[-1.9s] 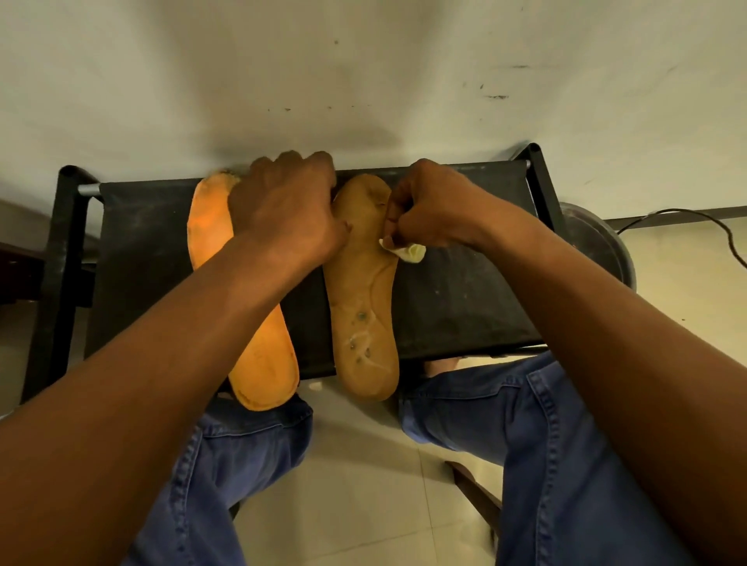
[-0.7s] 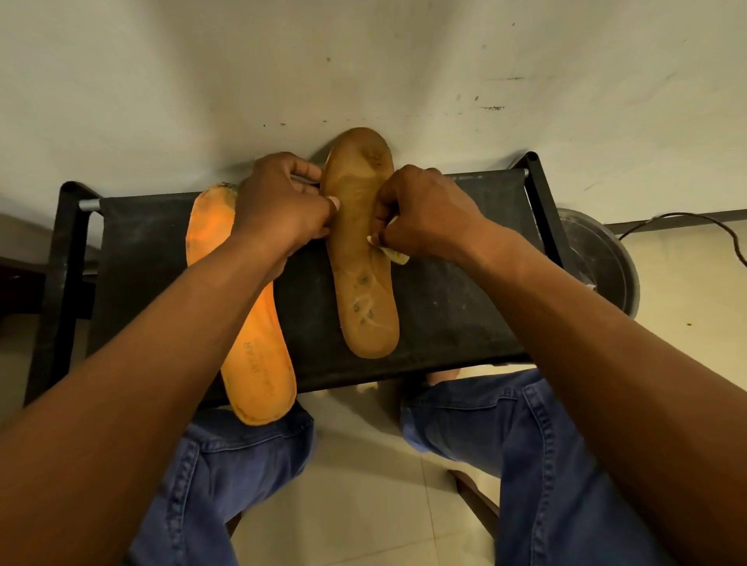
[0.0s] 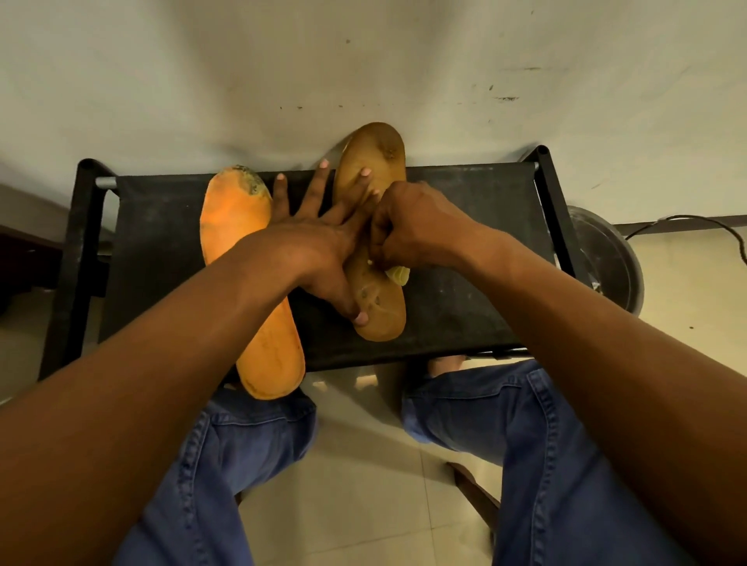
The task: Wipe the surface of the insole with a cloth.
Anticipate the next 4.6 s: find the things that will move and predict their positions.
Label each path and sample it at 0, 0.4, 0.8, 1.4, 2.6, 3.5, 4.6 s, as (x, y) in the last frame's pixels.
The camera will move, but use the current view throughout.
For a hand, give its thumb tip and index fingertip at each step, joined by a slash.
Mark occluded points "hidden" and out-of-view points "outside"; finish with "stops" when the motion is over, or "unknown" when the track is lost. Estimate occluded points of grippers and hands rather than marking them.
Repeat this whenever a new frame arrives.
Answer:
small yellow cloth: (397, 274) (395, 281) (396, 297) (395, 317) (395, 314) (389, 310) (411, 305)
right hand: (380, 248)/(382, 247) (380, 250)/(387, 250) (382, 274)/(387, 268) (371, 285)/(371, 284) (374, 286)/(375, 278) (369, 289)/(369, 285) (385, 287)/(390, 265)

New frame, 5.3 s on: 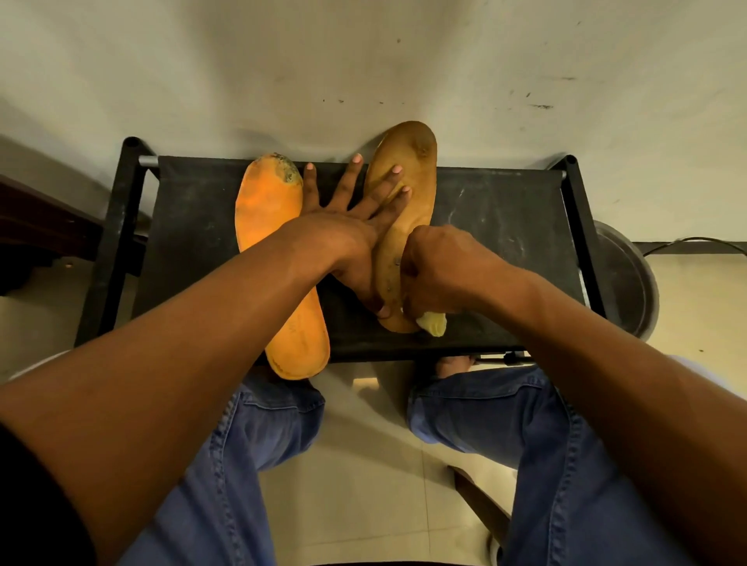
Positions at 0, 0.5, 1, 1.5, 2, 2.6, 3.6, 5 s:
small yellow cloth: (432, 322) (407, 287) (413, 276) (412, 269) (412, 271) (406, 278) (415, 266) (415, 260)
left hand: (386, 317)/(402, 188) (385, 317)/(400, 190) (384, 317)/(401, 190) (388, 316)/(390, 179) stops
right hand: (403, 302)/(411, 280) (389, 268)/(392, 265) (401, 251)/(408, 251) (395, 246)/(403, 244) (395, 245)/(403, 243) (386, 247)/(397, 243) (398, 234)/(412, 228) (397, 235)/(405, 235)

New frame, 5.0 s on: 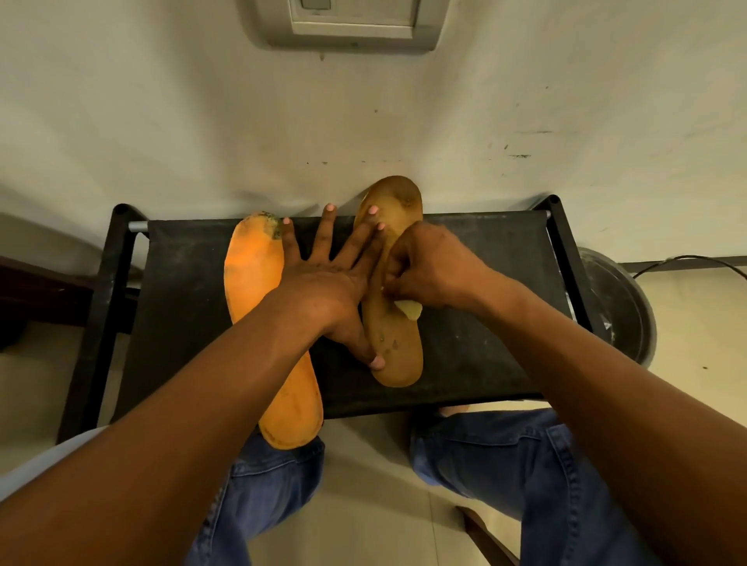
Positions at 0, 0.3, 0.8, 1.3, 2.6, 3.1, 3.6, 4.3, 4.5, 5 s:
small yellow cloth: (409, 308) (420, 298) (410, 336) (399, 346) (431, 382) (438, 385) (434, 308) (393, 268) (406, 230) (406, 230)
left hand: (379, 367)/(380, 229) (379, 367)/(380, 231) (381, 366)/(378, 228) (382, 368)/(380, 228) (383, 368)/(379, 227) (384, 368)/(380, 228) (383, 362)/(381, 226) (389, 337)/(372, 208) stops
right hand: (390, 285)/(397, 284) (405, 265)/(417, 262) (389, 309)/(400, 302) (378, 314)/(379, 311) (394, 374)/(401, 367) (389, 370)/(417, 367) (412, 289)/(420, 283) (387, 272)/(388, 265) (401, 225)/(407, 226) (404, 221)/(414, 221)

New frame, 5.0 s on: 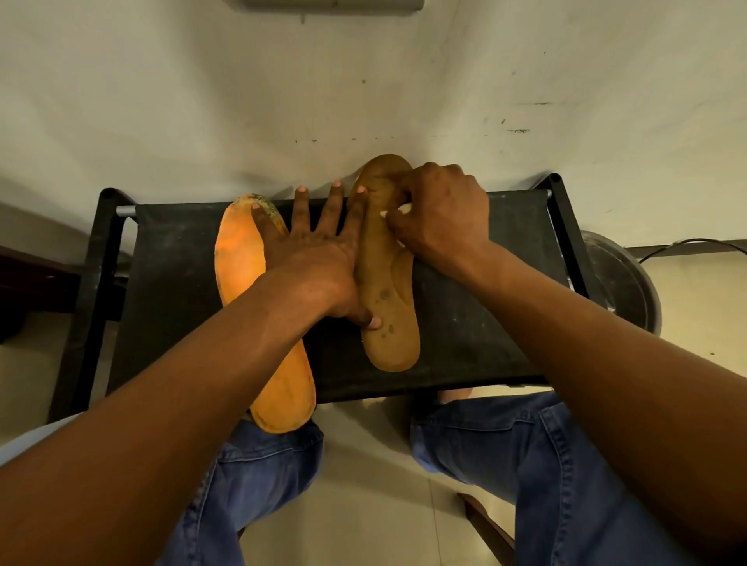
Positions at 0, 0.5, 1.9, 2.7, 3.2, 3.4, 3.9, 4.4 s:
orange insole with brown underside: (384, 264) (384, 263) (390, 266) (376, 279) (331, 304) (342, 301) (346, 304) (352, 311)
orange insole with dark gray underside: (264, 314) (264, 314) (264, 314) (264, 314) (264, 314) (262, 308) (265, 313) (211, 307)
small yellow cloth: (397, 211) (401, 206) (426, 269) (399, 263) (382, 259) (385, 271) (346, 265) (303, 258)
left hand: (379, 323)/(359, 187) (380, 323)/(361, 186) (370, 198)/(360, 202) (319, 171)/(312, 183) (219, 285)/(192, 296) (260, 275)/(204, 266) (308, 291)/(240, 208) (219, 245)/(211, 234)
right hand: (395, 201)/(405, 202) (395, 197)/(403, 196) (424, 235)/(408, 229) (356, 234)/(378, 232) (350, 250)/(357, 253) (361, 260)/(372, 259) (380, 263)/(393, 265) (311, 264)/(301, 254)

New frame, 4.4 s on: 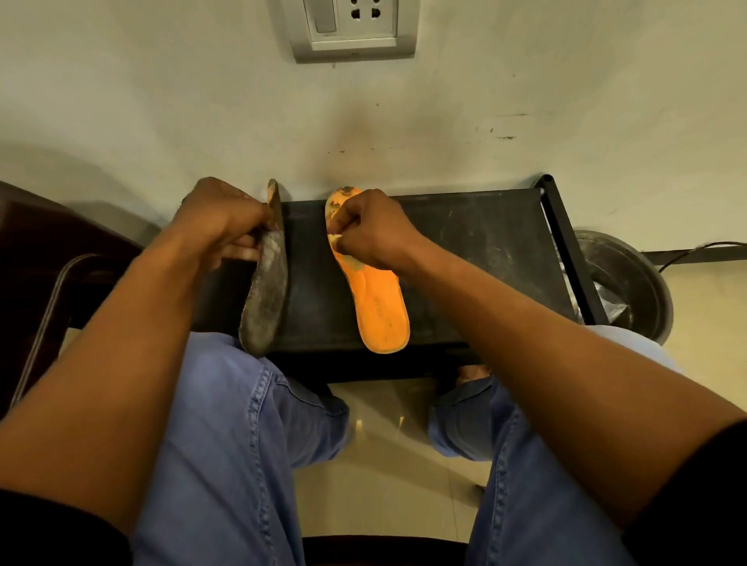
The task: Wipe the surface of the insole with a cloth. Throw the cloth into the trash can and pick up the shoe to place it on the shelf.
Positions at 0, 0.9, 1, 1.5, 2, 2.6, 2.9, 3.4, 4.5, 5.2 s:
orange insole with dark gray underside: (267, 271) (324, 255) (327, 255) (323, 253) (292, 254) (302, 279) (308, 281) (306, 279) (307, 259) (307, 259)
small yellow cloth: (335, 239) (350, 246) (352, 249) (349, 258) (369, 249) (381, 262) (397, 266) (408, 278) (395, 277) (557, 227)
left hand: (274, 227)/(269, 220) (310, 210)/(318, 210) (310, 211)/(318, 209) (307, 215)/(318, 209) (289, 207)/(287, 218) (315, 231)/(310, 223) (336, 258)/(285, 209) (334, 267)/(285, 202) (318, 253)/(311, 204) (565, 228)/(560, 198)
right hand: (341, 243)/(334, 236) (332, 221)/(329, 223) (333, 222)/(330, 224) (330, 231)/(327, 233) (350, 229)/(350, 227) (367, 242)/(376, 234) (379, 239)/(388, 223) (365, 242)/(372, 235) (390, 249)/(398, 243) (623, 217)/(616, 208)

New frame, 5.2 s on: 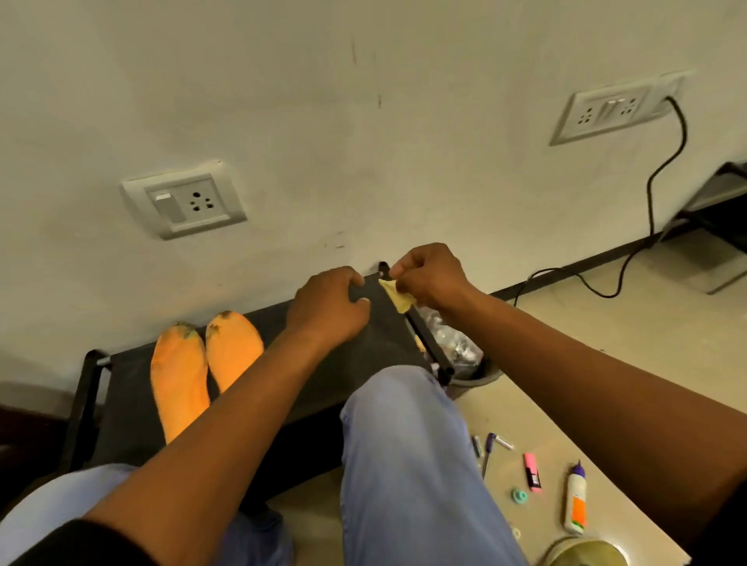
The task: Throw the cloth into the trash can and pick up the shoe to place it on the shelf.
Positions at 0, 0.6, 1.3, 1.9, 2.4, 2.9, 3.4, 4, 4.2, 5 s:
small yellow cloth: (398, 295) (459, 325) (424, 354) (424, 354) (424, 354) (424, 354) (424, 354) (424, 354) (424, 354) hidden
yellow-gray sneaker, left foot: hidden outside outside outside outside outside outside outside outside (635, 302)
left hand: (368, 300)/(364, 281) (438, 352)/(425, 317) (437, 349)/(433, 315) (604, 473)/(597, 444) outside outside outside outside outside (615, 380)/(643, 378)
right hand: (402, 283)/(395, 279) (469, 315)/(470, 314) (512, 361)/(509, 357) (622, 494)/(615, 480) outside outside outside outside outside outside

